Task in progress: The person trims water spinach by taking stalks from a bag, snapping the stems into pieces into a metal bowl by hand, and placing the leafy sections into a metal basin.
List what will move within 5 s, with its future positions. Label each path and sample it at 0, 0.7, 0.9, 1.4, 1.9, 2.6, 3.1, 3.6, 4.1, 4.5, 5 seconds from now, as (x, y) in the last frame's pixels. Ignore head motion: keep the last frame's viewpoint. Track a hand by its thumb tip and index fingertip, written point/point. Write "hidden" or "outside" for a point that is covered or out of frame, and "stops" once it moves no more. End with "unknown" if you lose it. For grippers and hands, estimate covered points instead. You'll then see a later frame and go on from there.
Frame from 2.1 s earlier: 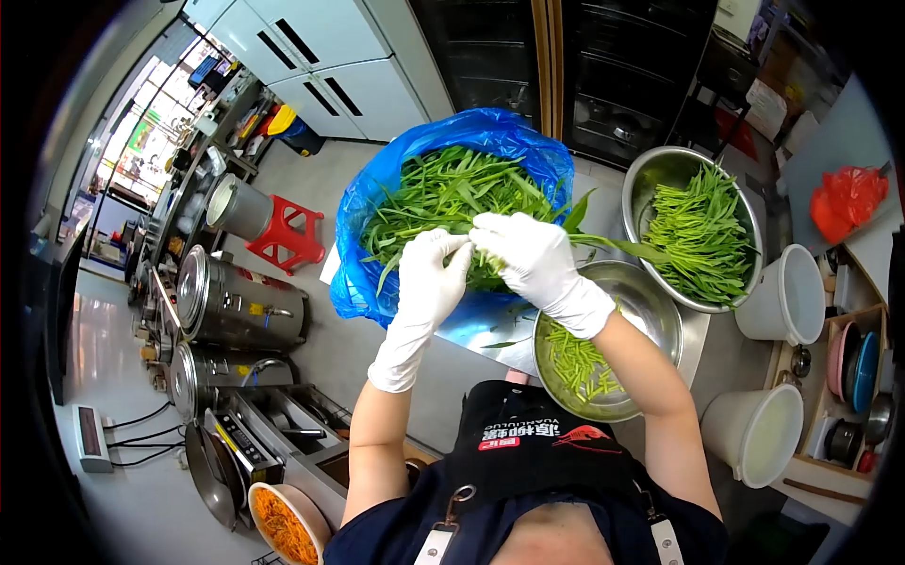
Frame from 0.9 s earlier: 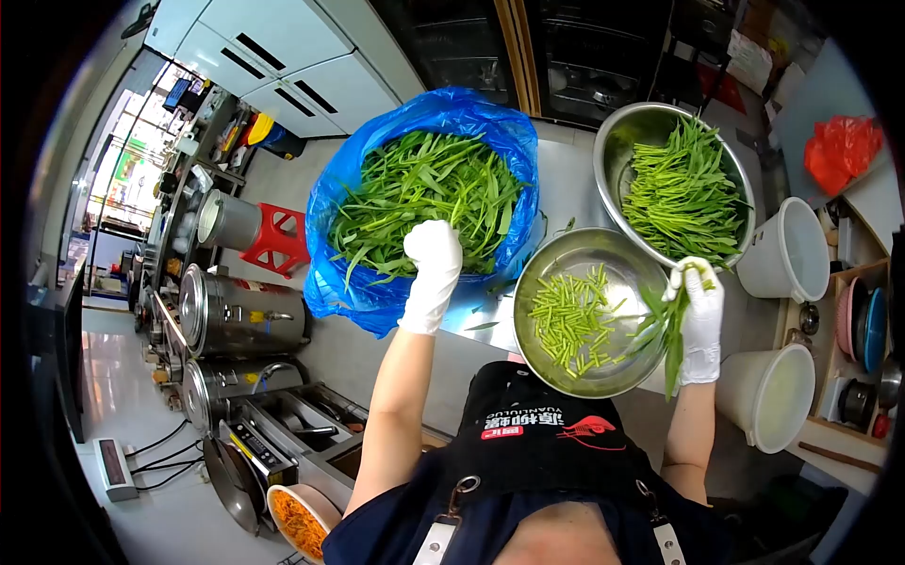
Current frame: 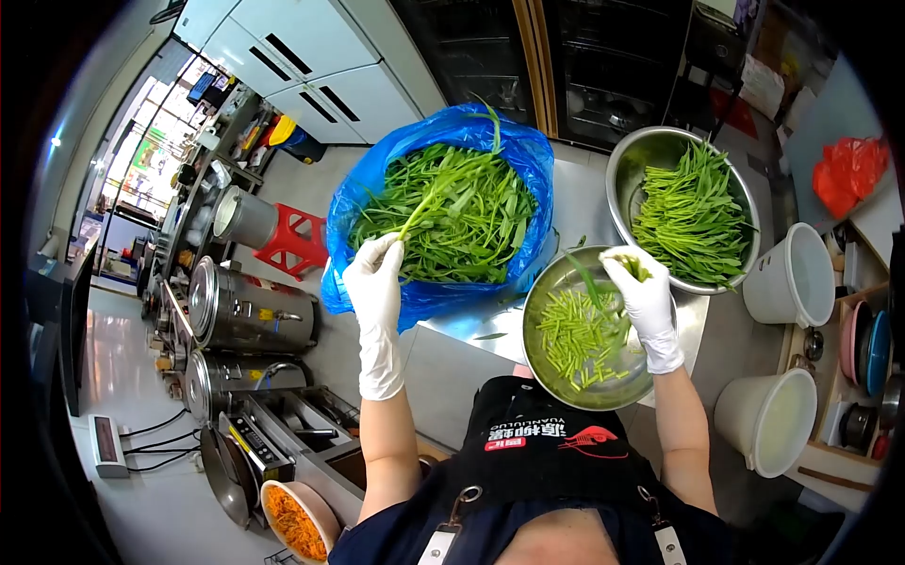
bunch of leafy water spinach tops: (611, 290) (596, 219) (588, 218) (585, 243) (583, 261) (677, 305) (663, 323) (598, 214) (602, 235) (594, 297) (708, 338)
water spinach stalk: (441, 184) (465, 221) (480, 222) (502, 237) (542, 262) hidden hidden hidden hidden hidden hidden
water spinach stalk: hidden hidden hidden hidden hidden hidden (482, 182) (515, 222) (529, 244) (567, 256) hidden
left hand: (399, 245)/(399, 237) (410, 260)/(408, 248) (422, 262)/(422, 249) (446, 264)/(447, 258) (502, 290)/(511, 283) (487, 234)/(478, 235) (473, 204)/(473, 209) (497, 222)/(500, 225) (518, 247)/(517, 245) (559, 255)/(562, 260) (556, 306)/(557, 303)
right hand: (606, 264)/(604, 259) (517, 217)/(511, 207) (509, 224)/(504, 211) (567, 192)/(562, 191) (515, 288)/(512, 271) (695, 283)/(687, 282) (666, 282)/(664, 275) (532, 232)/(509, 213) (542, 250)/(535, 240) (578, 245)/(570, 248) (734, 295)/(726, 292)

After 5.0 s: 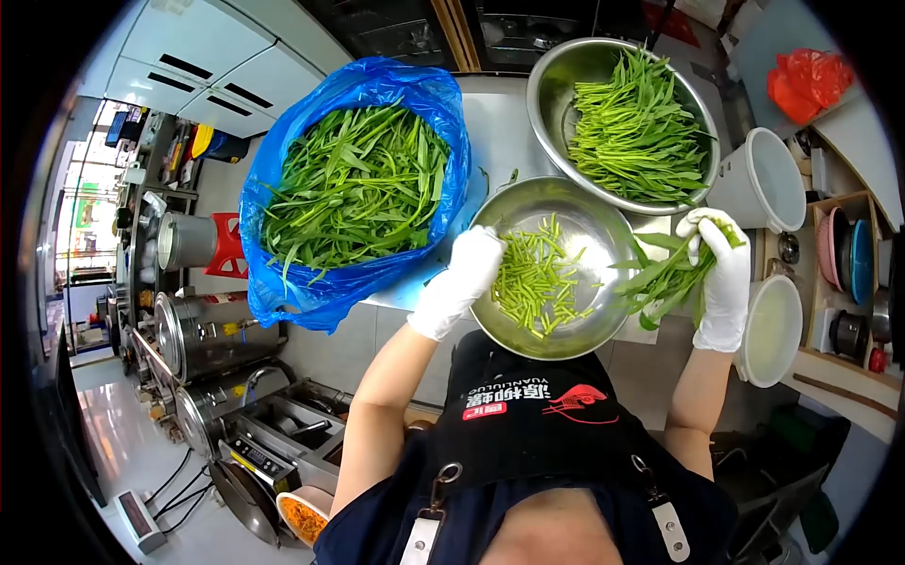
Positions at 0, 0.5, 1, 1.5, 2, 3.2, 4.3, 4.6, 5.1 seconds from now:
bunch of leafy water spinach tops: (674, 274) (667, 278) (640, 283) (595, 293) (559, 300) (531, 180) (504, 282) (524, 238) (517, 263)
water spinach stalk: hidden hidden hidden hidden (409, 215) (440, 217) (461, 233) (461, 249) (475, 246)
left hand: (496, 255)/(496, 251) (454, 255)/(454, 251) (428, 290)/(419, 284) (406, 245)/(402, 241) (405, 230)/(390, 223) (393, 242)/(393, 232) (424, 249)/(424, 236) (431, 258)/(437, 244) (428, 260)/(430, 253)
right hand: (701, 221)/(690, 218) (697, 227)/(686, 222) (674, 229)/(661, 226) (638, 240)/(627, 235) (606, 251)/(596, 245) (485, 208)/(467, 192) (502, 224)/(501, 226) (479, 226)/(474, 214) (501, 206)/(498, 204)

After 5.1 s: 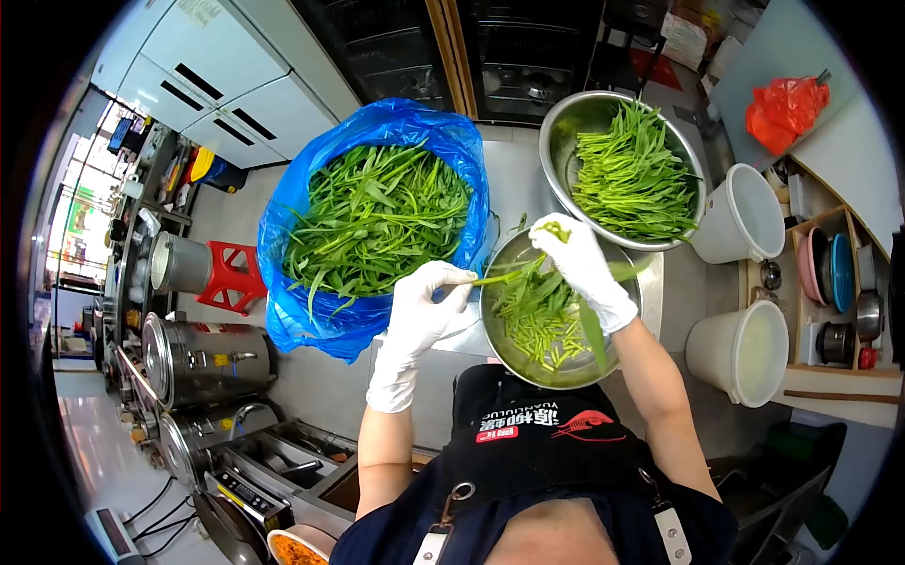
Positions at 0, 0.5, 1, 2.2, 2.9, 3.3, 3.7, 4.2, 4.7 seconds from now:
bunch of leafy water spinach tops: (559, 287) (581, 302) (628, 288) (644, 180) (646, 183) (646, 183) (646, 183) hidden hidden
water spinach stalk: hidden hidden hidden hidden (334, 232) (356, 210) (420, 239) (440, 251) (455, 251)
left hand: (467, 289)/(469, 282) (501, 285)/(500, 275) (535, 249)/(537, 239) (437, 300)/(428, 278) (313, 243)/(313, 242) (317, 235)/(318, 229) (408, 287)/(411, 273) (429, 290)/(425, 270) (451, 297)/(447, 278)
right hand: (531, 242)/(527, 241) (514, 285)/(513, 282) (605, 234)/(593, 241) (597, 180)/(596, 163) (434, 266)/(435, 261) (483, 251)/(481, 249) (445, 265)/(430, 257) (443, 284)/(437, 274) (459, 294)/(460, 289)

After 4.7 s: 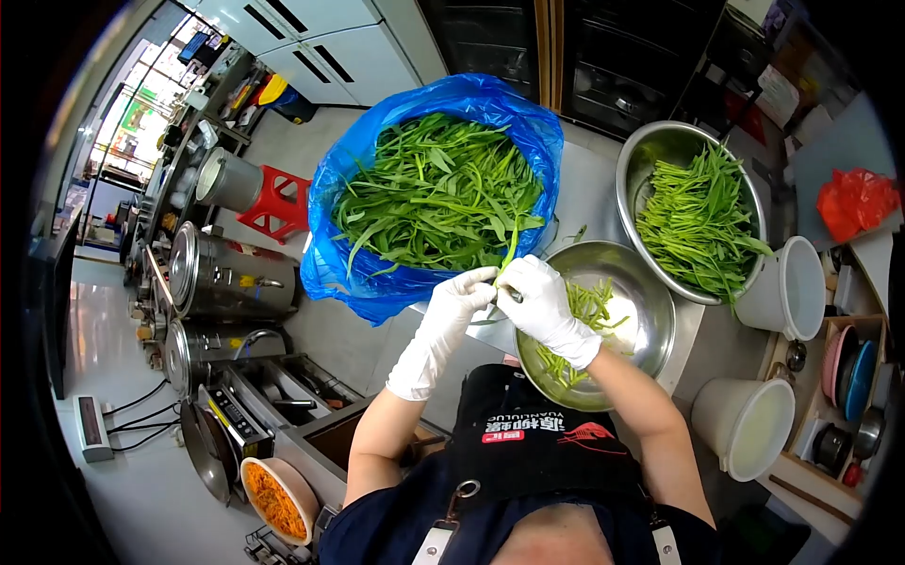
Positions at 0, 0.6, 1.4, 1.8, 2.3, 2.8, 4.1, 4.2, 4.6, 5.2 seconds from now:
water spinach stalk: (511, 247) (514, 239) (563, 269) (553, 298) (548, 296) (556, 302) hidden hidden hidden hidden
bunch of leafy water spinach tops: hidden hidden hidden hidden hidden hidden (563, 249) (556, 241) (535, 252) (579, 224)
water spinach stalk: hidden hidden hidden hidden hidden hidden (476, 239) (465, 251) (464, 262) (463, 251)
left hand: (493, 291)/(495, 271) (503, 287)/(504, 287) (505, 323)/(512, 313) (510, 321)/(513, 311) (533, 310)/(536, 318) (545, 309)/(552, 313) (452, 251)/(454, 196) (455, 259)/(454, 202) (454, 273)/(461, 224) (405, 269)/(418, 251)
right hand: (503, 292)/(505, 287) (533, 316)/(528, 316) (580, 309)/(569, 288) (574, 298)/(573, 292) (541, 314)/(535, 300) (560, 308)/(558, 297) (500, 262)/(494, 248) (483, 259)/(477, 246) (481, 249)/(478, 244) (560, 226)/(554, 219)

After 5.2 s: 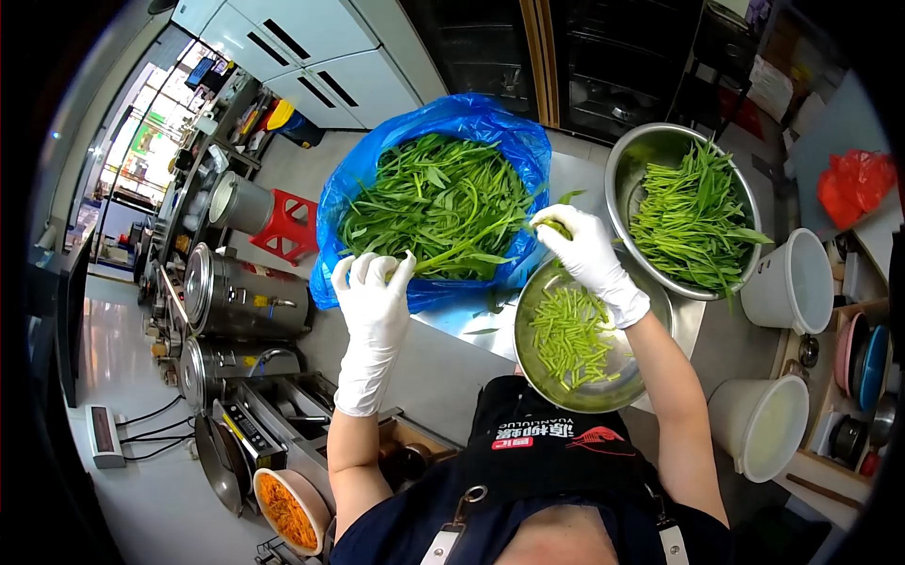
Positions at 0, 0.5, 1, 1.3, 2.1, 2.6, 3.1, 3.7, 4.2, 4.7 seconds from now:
bunch of leafy water spinach tops: (560, 226) (567, 235) (585, 248) (585, 250) (603, 274) (644, 314) (651, 322) (649, 328) (642, 335) (638, 339)
water spinach stalk: (452, 257) (476, 266) (503, 260) (548, 237) hidden hidden hidden hidden hidden hidden
handful of water spinach stalks: hidden hidden hidden hidden hidden hidden (407, 175) (464, 184) stops
left hand: (401, 275)/(411, 258) (426, 283)/(428, 267) (457, 276)/(458, 265) (503, 275)/(506, 278) (577, 313)/(580, 303) (397, 177)/(397, 168) (393, 177)/(389, 173) (465, 238)/(455, 205) (468, 256)/(451, 249) (431, 246)/(431, 235)
right hand: (541, 228)/(537, 223) (504, 261)/(497, 251) (571, 223)/(565, 222) (522, 282)/(521, 272) (609, 265)/(602, 264) (664, 287)/(655, 292) (665, 297)/(655, 300) (668, 301)/(659, 304) (662, 294)/(653, 298) (641, 297)/(637, 297)

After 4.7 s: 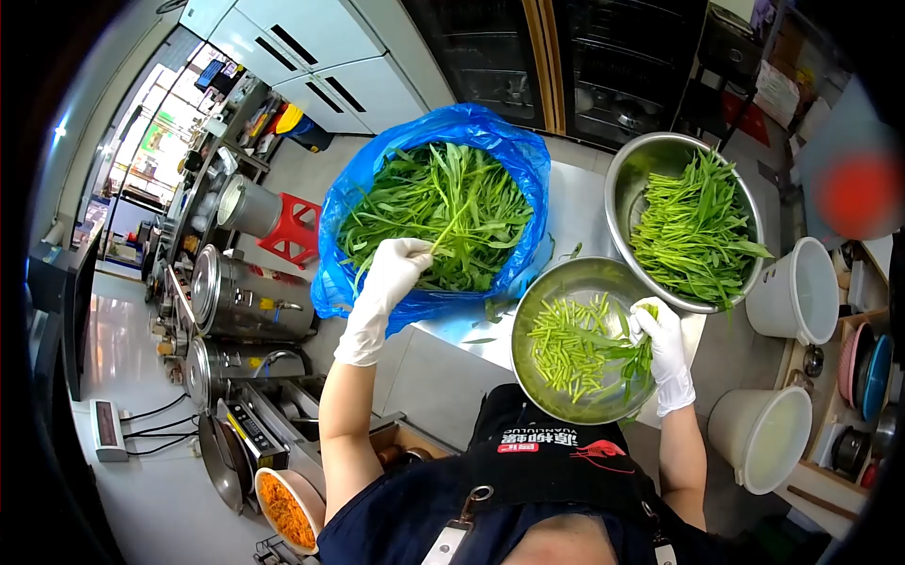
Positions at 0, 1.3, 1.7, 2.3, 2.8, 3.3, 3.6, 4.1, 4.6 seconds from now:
bunch of leafy water spinach tops: (632, 353) (641, 223) (619, 254) (620, 250) (578, 310) (647, 318) (640, 337) (574, 287) (592, 259)
water spinach stalk: (455, 219) (544, 262) (539, 269) (540, 276) (551, 312) hidden hidden hidden hidden
water spinach stalk: hidden hidden hidden hidden hidden hidden (445, 222) (525, 215) (545, 229)
left hand: (428, 258)/(428, 247) (470, 303)/(477, 293) (477, 298)/(487, 297) (501, 297)/(511, 294) (541, 326)/(554, 318) (432, 249)/(428, 239) (428, 244)/(426, 238) (485, 273)/(489, 271) (519, 283)/(534, 282)
right hand: (636, 311)/(632, 311) (591, 256)/(585, 236) (592, 270)/(590, 262) (581, 281)/(577, 269) (566, 310)/(563, 303) (680, 283)/(670, 284) (668, 281)/(659, 282) (566, 296)/(568, 284) (540, 302)/(528, 276)

